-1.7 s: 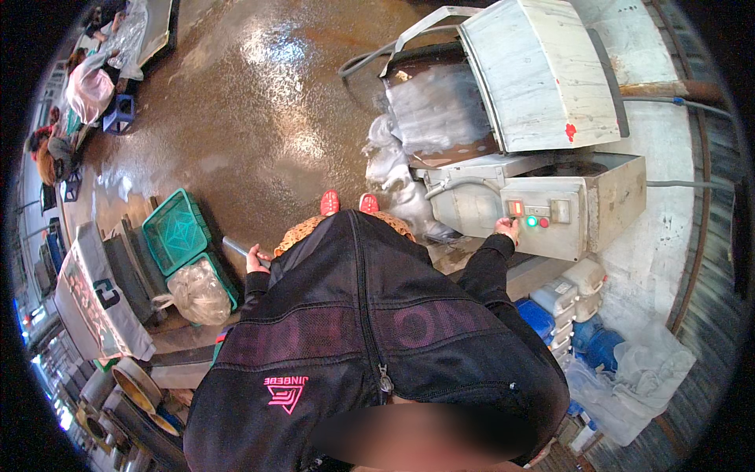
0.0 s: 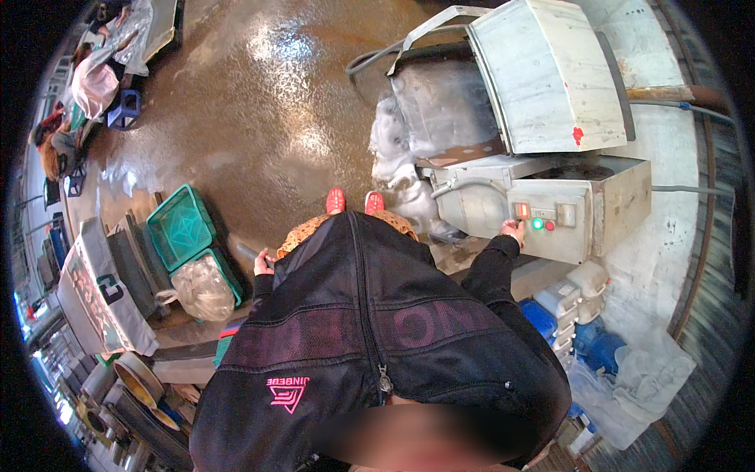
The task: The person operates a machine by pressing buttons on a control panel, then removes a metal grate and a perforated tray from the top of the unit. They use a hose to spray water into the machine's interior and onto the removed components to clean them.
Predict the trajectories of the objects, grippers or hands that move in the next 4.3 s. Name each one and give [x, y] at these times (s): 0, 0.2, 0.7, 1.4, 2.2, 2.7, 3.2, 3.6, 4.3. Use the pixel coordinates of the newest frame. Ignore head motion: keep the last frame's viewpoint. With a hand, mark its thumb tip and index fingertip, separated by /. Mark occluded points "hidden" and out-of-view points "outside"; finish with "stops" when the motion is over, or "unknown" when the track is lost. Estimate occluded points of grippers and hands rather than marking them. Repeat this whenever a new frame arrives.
short grey pipe: [254, 254] [259, 254] [252, 254] [226, 250] [260, 215] [263, 210] [267, 212] [264, 224] [259, 224]
left hand: [265, 247]/[264, 256] [268, 246]/[267, 254] [261, 245]/[260, 254] [237, 242]/[234, 250] [273, 209]/[269, 217] [276, 205]/[272, 211] [279, 206]/[277, 212] [276, 218]/[274, 225] [273, 219]/[270, 226]

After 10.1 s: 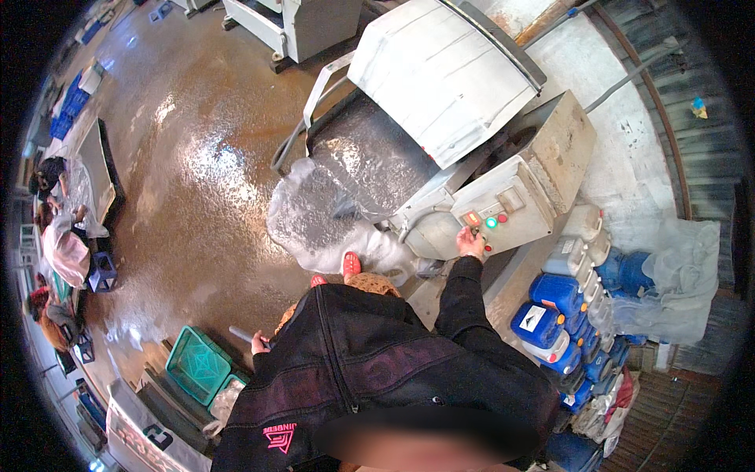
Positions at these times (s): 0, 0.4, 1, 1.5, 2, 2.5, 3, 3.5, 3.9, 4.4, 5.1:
short grey pipe: [249, 337] [248, 334] [245, 328] [255, 297] [254, 307] [252, 314] [249, 310] [279, 217] [436, 66] [453, 62] [478, 2]
perforated drum lid with locking bar: [501, 41] [501, 41] [501, 41] [501, 41] [501, 41] [501, 41] [501, 41] [501, 41] [501, 41] [501, 41] outside
left hand: [258, 328]/[260, 338] [257, 325]/[258, 333] [257, 321]/[258, 328] [265, 294]/[265, 301] [264, 300]/[264, 309] [261, 305]/[262, 314] [260, 303]/[260, 311] [293, 226]/[288, 229] [427, 79]/[421, 75] [449, 63]/[448, 73] [489, 5]/[481, 10]
right hand: [481, 233]/[470, 228] [478, 235]/[472, 228] [480, 231]/[476, 234] [478, 234]/[472, 238] [479, 234]/[471, 234] [481, 237]/[470, 233] [479, 234]/[473, 233] [434, 232]/[428, 237] [494, 61]/[492, 59] [507, 39]/[495, 51] [466, 28]/[468, 34]

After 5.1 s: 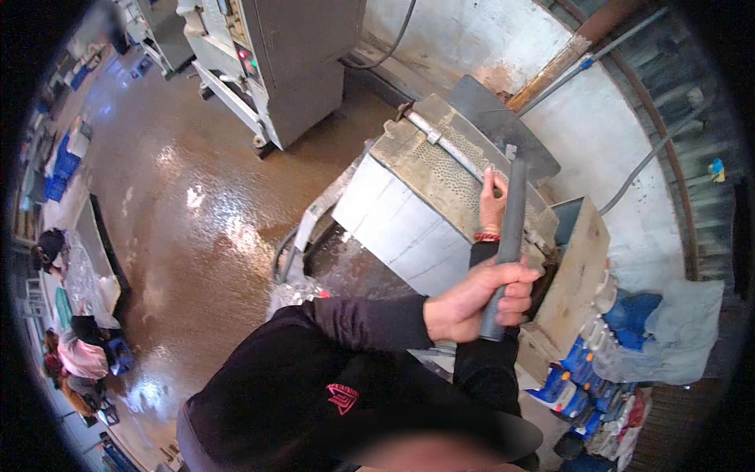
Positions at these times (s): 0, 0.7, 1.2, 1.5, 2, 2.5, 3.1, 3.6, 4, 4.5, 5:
short grey pipe: [508, 245] [398, 120] [373, 108] [368, 113] [366, 111] [364, 101] [321, 90] [573, 312] [564, 313] [568, 338] [557, 316]
perforated drum lid with locking bar: [460, 177] [458, 179] [459, 171] [458, 173] [458, 178] [461, 171] [472, 183] stops
left hand: [525, 264]/[510, 263] [384, 149]/[378, 132] [388, 140]/[378, 122] [386, 143]/[376, 128] [385, 141]/[377, 125] [389, 130]/[379, 117] [370, 123]/[364, 119] [551, 327]/[567, 305] [561, 323]/[571, 311] [570, 349]/[581, 339] [280, 202]/[281, 199]
right hand: [476, 169]/[477, 174] [533, 157]/[535, 176] [517, 152]/[512, 174] [481, 182]/[492, 192] [477, 185]/[480, 200] [479, 184]/[480, 193] [468, 192]/[472, 183] [465, 374]/[469, 365] [480, 410]/[475, 403] [482, 386]/[479, 379] [379, 350]/[380, 348]

